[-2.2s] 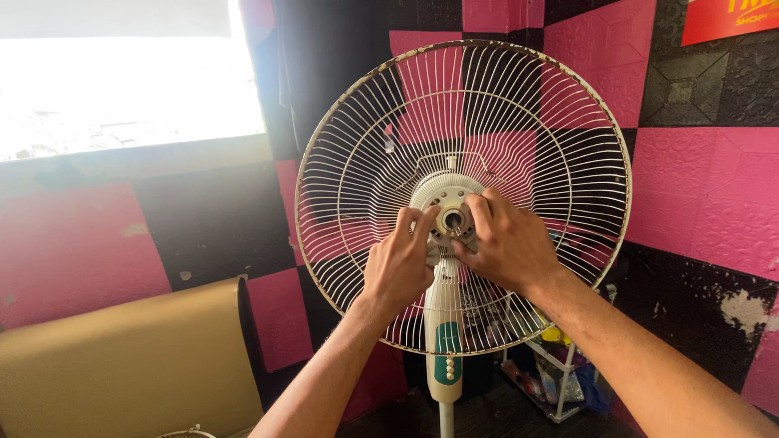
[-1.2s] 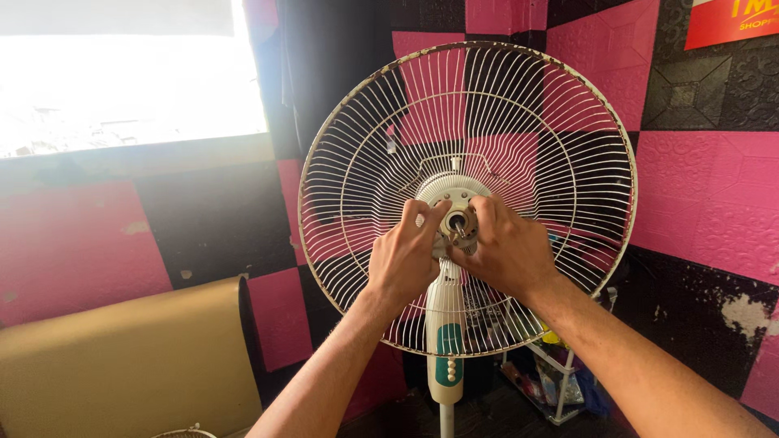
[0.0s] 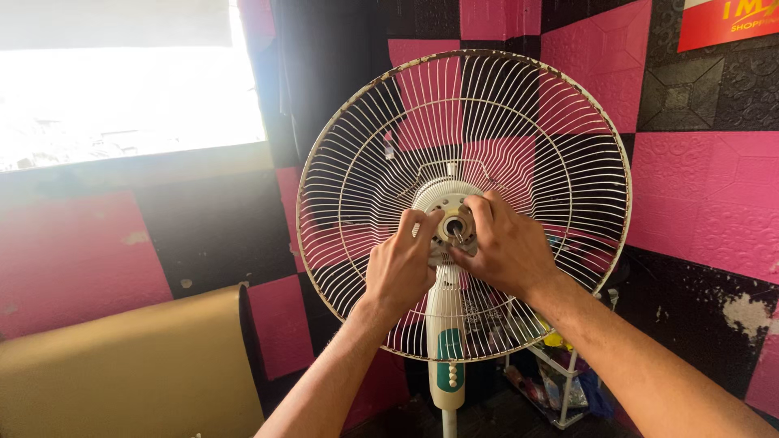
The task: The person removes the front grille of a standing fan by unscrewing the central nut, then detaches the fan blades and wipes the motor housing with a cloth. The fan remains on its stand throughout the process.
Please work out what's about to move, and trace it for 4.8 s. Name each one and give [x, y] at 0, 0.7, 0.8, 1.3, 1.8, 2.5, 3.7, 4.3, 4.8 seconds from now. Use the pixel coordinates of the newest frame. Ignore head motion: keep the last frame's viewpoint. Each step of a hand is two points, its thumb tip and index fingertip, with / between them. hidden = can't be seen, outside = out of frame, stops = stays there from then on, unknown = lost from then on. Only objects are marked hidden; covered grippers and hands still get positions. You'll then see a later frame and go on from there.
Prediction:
left hand: [425, 257]/[437, 215] [429, 250]/[428, 213] [432, 255]/[439, 206] [448, 246]/[422, 223] [431, 251]/[448, 194] [460, 249]/[421, 229] [425, 242]/[427, 211] [442, 250]/[433, 203] [458, 245]/[417, 227]
right hand: [444, 251]/[472, 200] [473, 223]/[476, 198] [476, 231]/[480, 199] [459, 247]/[471, 206] [469, 242]/[468, 197] [469, 235]/[480, 213] [454, 243]/[450, 207] [465, 232]/[454, 204] [468, 239]/[469, 202]

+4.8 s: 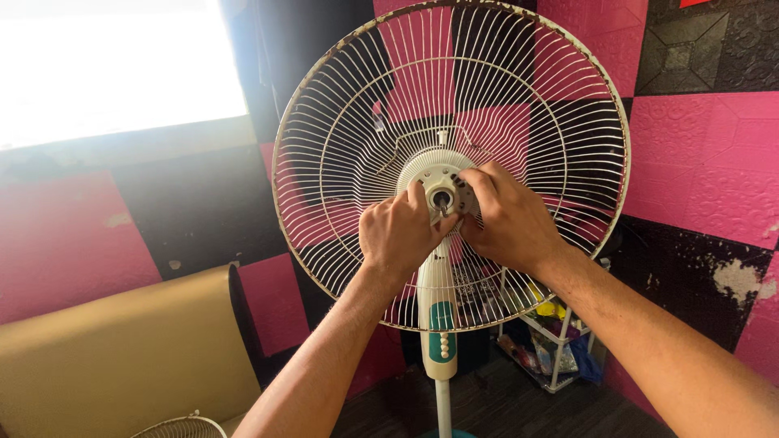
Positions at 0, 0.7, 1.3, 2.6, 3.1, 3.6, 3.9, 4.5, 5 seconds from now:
white plastic ring nut: [442, 198] [444, 198] [446, 200] [444, 197] [439, 201] [435, 202] [431, 214] stops
left hand: [457, 220]/[413, 203] [434, 224]/[415, 220] [451, 221]/[429, 178] [435, 219]/[424, 177] [436, 222]/[423, 174] [436, 223]/[414, 177] [435, 235]/[409, 197] [437, 242]/[400, 208] [441, 240]/[403, 210]
right hand: [467, 214]/[468, 174] [459, 223]/[451, 172] [452, 216]/[451, 169] [455, 214]/[447, 171] [461, 207]/[438, 171] [464, 210]/[445, 165] [456, 217]/[466, 193] [448, 210]/[467, 212] [485, 152]/[501, 139]

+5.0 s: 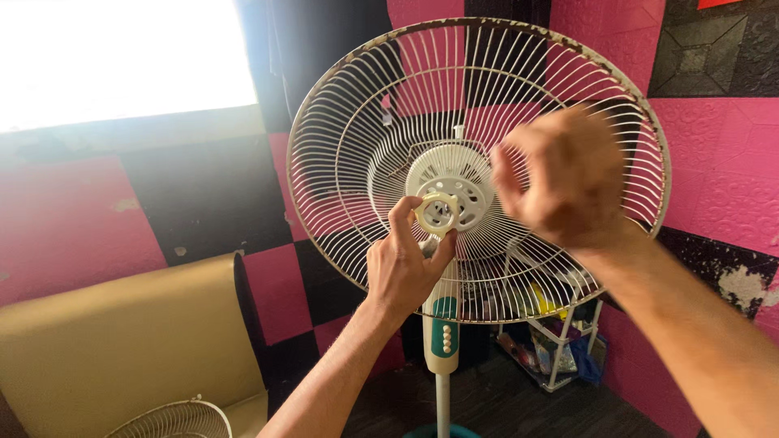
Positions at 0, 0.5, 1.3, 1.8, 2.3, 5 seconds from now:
round white wire fan grille: [472, 176] [473, 180] [467, 189] [432, 229] [324, 303] [169, 430]
white plastic ring nut: [436, 213] [435, 213] [429, 246] [431, 286] [324, 383] hidden
small grey cloth: [427, 248] [425, 248] [411, 283] [414, 318] [304, 427] [277, 421]
left hand: [449, 235]/[412, 205] [451, 236]/[410, 203] [440, 267]/[399, 226] [435, 303]/[402, 259] [330, 407]/[298, 355] [266, 429]/[275, 398]
right hand: [498, 148]/[515, 135] [614, 92]/[643, 90] [630, 83]/[650, 90] [580, 114]/[601, 122] [463, 198]/[484, 214] [460, 367]/[458, 346]

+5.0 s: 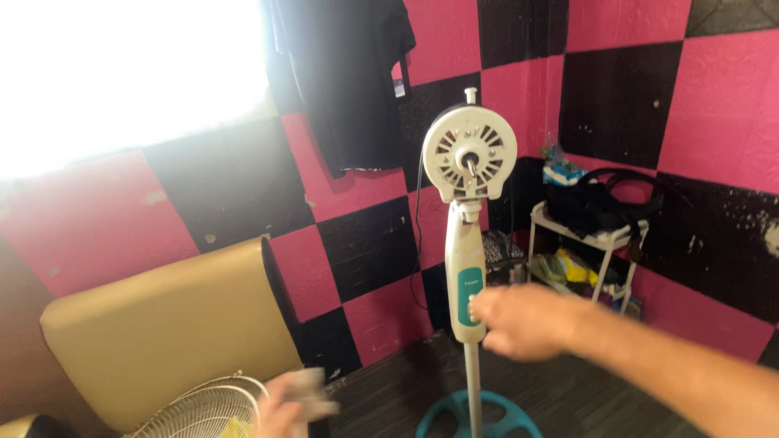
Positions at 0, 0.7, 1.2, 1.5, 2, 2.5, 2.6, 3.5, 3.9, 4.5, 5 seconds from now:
small grey cloth: [309, 395] [458, 385] [459, 352] [471, 295] [464, 334] [459, 326] [457, 330] [531, 98] [490, 106] [504, 144] [473, 122]
left hand: [299, 404]/[305, 374] [447, 393]/[442, 378] [445, 356]/[433, 342] [451, 321]/[446, 301] [450, 321]/[458, 313] [453, 339]/[454, 312] [445, 334]/[441, 314] [430, 111]/[431, 102] [456, 70]/[471, 100] [472, 113]/[478, 113] [477, 114]/[473, 117]
right hand: [491, 343]/[488, 322] [466, 358]/[462, 354] [460, 344]/[459, 331] [484, 292]/[482, 287] [484, 339]/[456, 306] [485, 333]/[452, 283] [479, 332]/[453, 301] [531, 113]/[539, 97] [462, 167]/[449, 130] [514, 141]/[507, 128] [479, 118]/[472, 112]

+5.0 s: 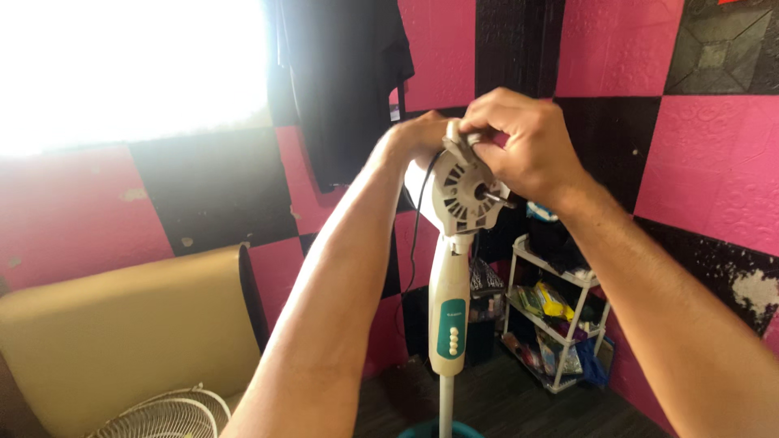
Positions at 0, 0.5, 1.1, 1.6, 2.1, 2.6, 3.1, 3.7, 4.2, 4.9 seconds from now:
small grey cloth: [464, 144] [508, 159] [598, 127] [472, 154] [475, 168] [463, 165] [452, 173] [467, 153] [470, 161] [493, 166]
left hand: [469, 136]/[465, 138] [472, 124]/[466, 140] [479, 141]/[480, 139] [478, 136]/[471, 135] [481, 148]/[478, 150] [483, 141]/[472, 143] [477, 137]/[461, 148] [473, 138]/[463, 150] [479, 148]/[472, 154] [473, 143]/[465, 151]
right hand: [470, 140]/[463, 134] [510, 160]/[510, 157] [609, 113]/[610, 102] [471, 140]/[490, 134] [473, 165]/[490, 156] [464, 171]/[478, 156] [449, 182]/[461, 161] [468, 153]/[474, 150] [470, 160]/[482, 157] [494, 162]/[494, 166]

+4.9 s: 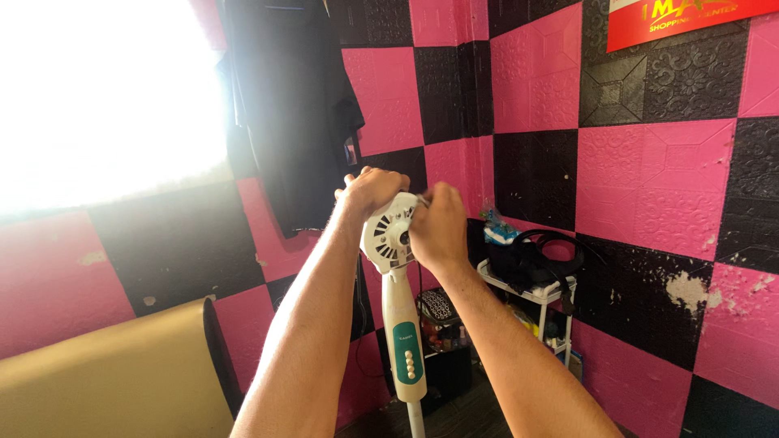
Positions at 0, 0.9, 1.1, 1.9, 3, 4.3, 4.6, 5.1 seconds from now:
small grey cloth: [421, 204] [419, 205] [397, 210] hidden [401, 203] [402, 209] [402, 203] [397, 195]
left hand: [406, 185]/[403, 191] [409, 185]/[402, 191] [405, 183]/[404, 190] [400, 171]/[391, 171] [403, 176]/[400, 189] [404, 173]/[400, 182] stops
right hand: [421, 201]/[422, 204] [419, 203]/[422, 206] [397, 211]/[400, 204] [402, 204]/[398, 185] [400, 202]/[398, 198] [402, 210]/[406, 208] [402, 209]/[404, 207] [403, 203]/[406, 198]

